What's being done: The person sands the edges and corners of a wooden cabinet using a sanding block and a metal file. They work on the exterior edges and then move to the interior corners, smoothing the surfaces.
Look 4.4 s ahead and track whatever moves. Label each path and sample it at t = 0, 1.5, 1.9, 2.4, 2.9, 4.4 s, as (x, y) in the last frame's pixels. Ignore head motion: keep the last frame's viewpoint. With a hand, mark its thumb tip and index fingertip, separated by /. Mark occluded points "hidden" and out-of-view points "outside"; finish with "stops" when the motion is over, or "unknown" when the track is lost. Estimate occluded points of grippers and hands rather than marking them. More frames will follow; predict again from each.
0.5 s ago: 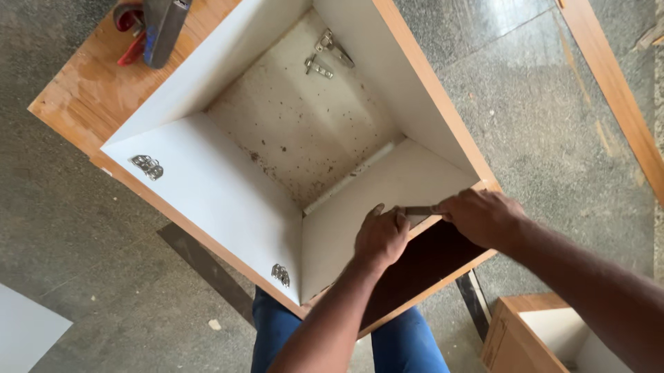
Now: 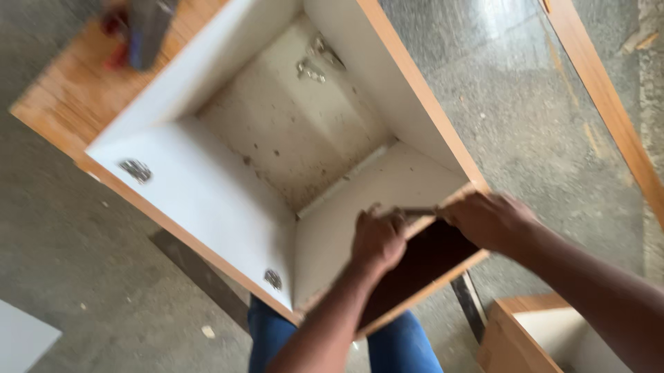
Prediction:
flat metal file: (417, 211) (447, 188) (450, 181) (464, 174) (490, 222) hidden
left hand: (402, 225)/(402, 216) (431, 203)/(424, 188) (440, 191)/(435, 180) (444, 225)/(421, 204) (406, 257)/(407, 234) unknown
right hand: (452, 215)/(445, 217) (483, 201)/(463, 194) (485, 204)/(477, 193) (503, 214)/(502, 196) (455, 227)/(439, 229) unknown

